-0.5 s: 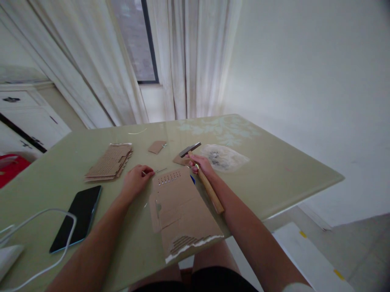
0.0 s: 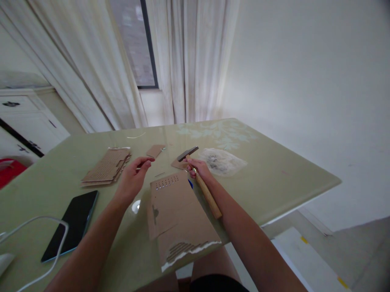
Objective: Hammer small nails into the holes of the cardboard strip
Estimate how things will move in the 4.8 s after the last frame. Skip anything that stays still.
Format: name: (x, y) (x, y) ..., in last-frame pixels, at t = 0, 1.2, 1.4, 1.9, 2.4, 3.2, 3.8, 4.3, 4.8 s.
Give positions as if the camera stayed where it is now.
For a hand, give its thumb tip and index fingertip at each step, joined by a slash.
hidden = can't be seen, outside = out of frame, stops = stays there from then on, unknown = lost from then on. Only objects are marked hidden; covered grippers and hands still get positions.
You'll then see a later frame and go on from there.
wooden-handled hammer: (200, 181) (201, 182) (201, 181) (202, 181) (201, 181) (218, 178) (221, 189) (220, 200) (218, 199)
perforated cardboard strip with torn end: (179, 217) (180, 220) (180, 219) (181, 219) (181, 220) (185, 219) (187, 216) stops
small metal nail: (150, 161) (175, 177) stops
left hand: (151, 161)/(154, 161) (175, 176)/(175, 178) (176, 176)/(175, 178) (175, 177)/(175, 178) (175, 176)/(175, 178) (176, 178)/(178, 181) (177, 179)/(180, 182) stops
right hand: (186, 159)/(184, 160) (186, 159)/(183, 160) (185, 159)/(183, 160) (185, 159)/(182, 160) (185, 159)/(182, 160) (194, 156)/(188, 161) (185, 163)/(195, 177) (184, 171)/(196, 185) (183, 171)/(193, 187)

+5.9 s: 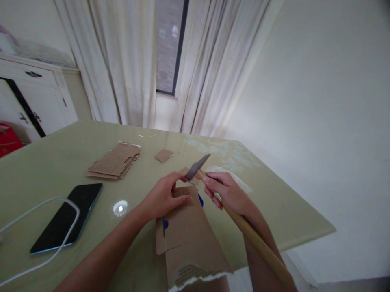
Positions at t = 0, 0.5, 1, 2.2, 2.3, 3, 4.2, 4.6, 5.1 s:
wooden-handled hammer: (230, 212) (209, 196) (207, 199) (205, 200) (205, 198) (205, 200) (220, 198) (269, 229) (256, 240)
perforated cardboard strip with torn end: (188, 238) (182, 236) (180, 238) (185, 238) (185, 238) (185, 241) (189, 243) (192, 238) (196, 239)
small metal nail: hidden hidden (169, 180) (166, 181) (167, 172) (194, 195) (198, 196) (201, 195) (200, 193)
left hand: (190, 196)/(188, 183) (182, 196)/(188, 187) (184, 191)/(188, 188) (164, 180)/(163, 183) (166, 174)/(167, 175) (192, 194)/(194, 194) (197, 195)/(198, 199) (198, 195)/(202, 198) (198, 194)/(200, 202)
right hand: (200, 178)/(203, 188) (197, 171)/(193, 171) (194, 174)/(189, 173) (192, 173)/(187, 174) (192, 173)/(187, 174) (190, 175)/(186, 175) (214, 166)/(206, 166) (227, 181)/(232, 198) (218, 189)/(226, 207)

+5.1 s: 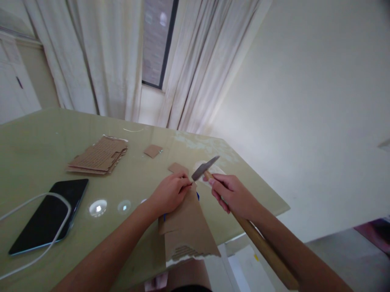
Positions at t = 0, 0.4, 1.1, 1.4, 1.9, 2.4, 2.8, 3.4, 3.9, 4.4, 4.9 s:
wooden-handled hammer: (238, 216) (233, 221) (228, 219) (228, 217) (210, 174) (209, 176) (201, 186) stops
perforated cardboard strip with torn end: (187, 224) (187, 224) (186, 227) (187, 226) (184, 220) (183, 217) (183, 218) (183, 219) (183, 220) (171, 216) (173, 213)
left hand: (189, 186)/(191, 192) (189, 188)/(190, 193) (192, 195)/(193, 181) (192, 194)/(192, 180) (175, 171)/(178, 175) (179, 195)/(183, 187) (179, 196)/(182, 188) (181, 196)/(184, 188) (180, 197)/(183, 188) (169, 187)/(170, 180) (169, 181)/(172, 174)
right hand: (210, 179)/(215, 193) (206, 184)/(214, 200) (201, 188)/(208, 202) (200, 187)/(207, 201) (197, 157)/(190, 157) (192, 165)/(190, 170) (182, 176)/(180, 178) (183, 176)/(183, 180) (182, 179)/(183, 182) (182, 177)/(183, 180) (186, 180)/(183, 173)

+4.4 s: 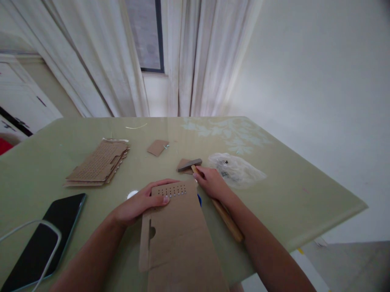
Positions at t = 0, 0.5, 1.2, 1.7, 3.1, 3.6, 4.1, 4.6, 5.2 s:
wooden-handled hammer: (213, 200) (213, 196) (196, 161) stops
perforated cardboard strip with torn end: (179, 236) (181, 232) (184, 229) (202, 217) (199, 221) (200, 213) (199, 218) stops
left hand: (171, 199)/(178, 183) (170, 191)/(178, 176) (170, 177)/(178, 174) (158, 168)/(173, 170) (169, 186)/(179, 190) (161, 179)/(169, 167) (174, 184)/(177, 183) (171, 185)/(174, 187) (172, 185)/(177, 184)
right hand: (194, 175)/(195, 179) (200, 178)/(195, 169) (186, 175)/(188, 183) (195, 168)/(194, 170) (191, 178)/(188, 175) (197, 168)/(195, 171) (195, 171)/(193, 178) stops

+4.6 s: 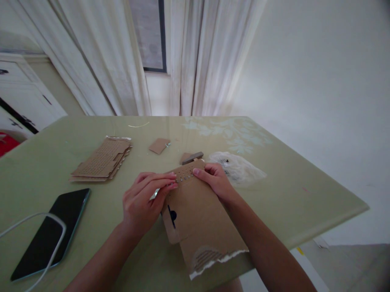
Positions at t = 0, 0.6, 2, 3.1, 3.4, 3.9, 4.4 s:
perforated cardboard strip with torn end: (200, 215) (200, 214) (202, 205) (203, 204) (202, 204) (202, 205) (198, 220)
small metal nail: (177, 182) (178, 180) (142, 172) (141, 173) (141, 172) (141, 173) (138, 180)
left hand: (172, 182)/(175, 184) (173, 181)/(178, 181) (141, 172)/(138, 175) (141, 172)/(136, 172) (140, 172)/(139, 170) (141, 172)/(139, 171) (174, 185)/(175, 192)
right hand: (193, 170)/(192, 177) (194, 169)/(193, 176) (198, 164)/(198, 171) (200, 165)/(198, 168) (200, 166)/(196, 168) (200, 165)/(197, 167) (200, 173)/(195, 172)

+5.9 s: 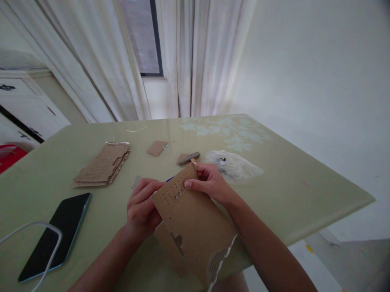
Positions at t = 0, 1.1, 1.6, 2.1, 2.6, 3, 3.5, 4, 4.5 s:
perforated cardboard strip with torn end: (194, 223) (199, 221) (201, 223) (201, 223) (200, 226) (199, 226) (191, 214) (194, 216) (207, 206)
left hand: (169, 199)/(168, 208) (172, 193)/(168, 208) (172, 191)/(171, 202) (172, 195)/(167, 209) (171, 204)/(172, 205) (171, 208)/(170, 213) (153, 178)/(161, 168) (175, 191)/(181, 188) (163, 182)/(170, 180)
right hand: (185, 185)/(183, 179) (191, 179)/(188, 173) (195, 169)/(189, 171) (193, 180)/(187, 174) (190, 185)/(187, 178) (185, 189)/(184, 182) (193, 168)/(190, 168) (187, 175)/(187, 179) (197, 165)/(198, 169)

